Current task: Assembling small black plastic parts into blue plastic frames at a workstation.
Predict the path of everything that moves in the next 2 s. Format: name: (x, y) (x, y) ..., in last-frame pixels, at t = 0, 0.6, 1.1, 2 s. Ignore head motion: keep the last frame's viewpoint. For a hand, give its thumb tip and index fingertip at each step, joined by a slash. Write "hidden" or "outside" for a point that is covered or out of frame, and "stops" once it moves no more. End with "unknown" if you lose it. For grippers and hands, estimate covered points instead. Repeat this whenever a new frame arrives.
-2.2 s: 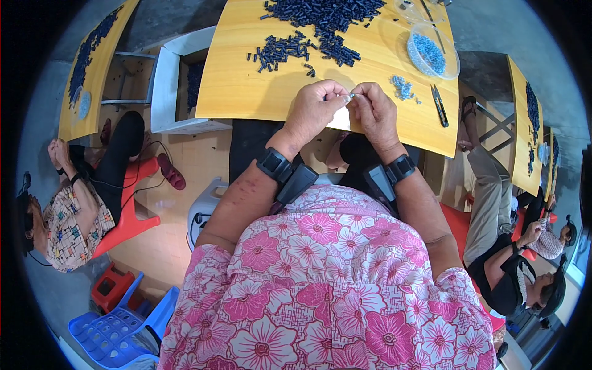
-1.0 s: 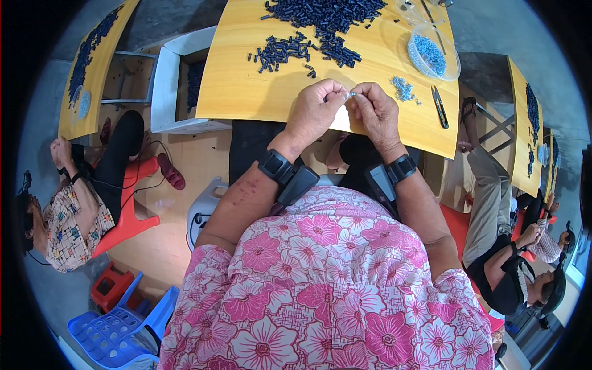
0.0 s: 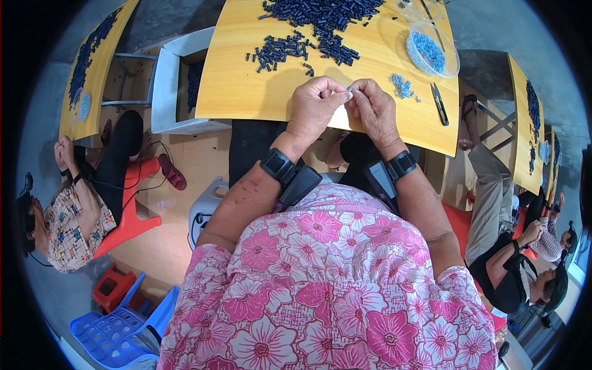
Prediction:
left hand: (348, 96)/(345, 96) (345, 93)/(343, 95) (339, 87)/(339, 89) (338, 86)/(342, 90)

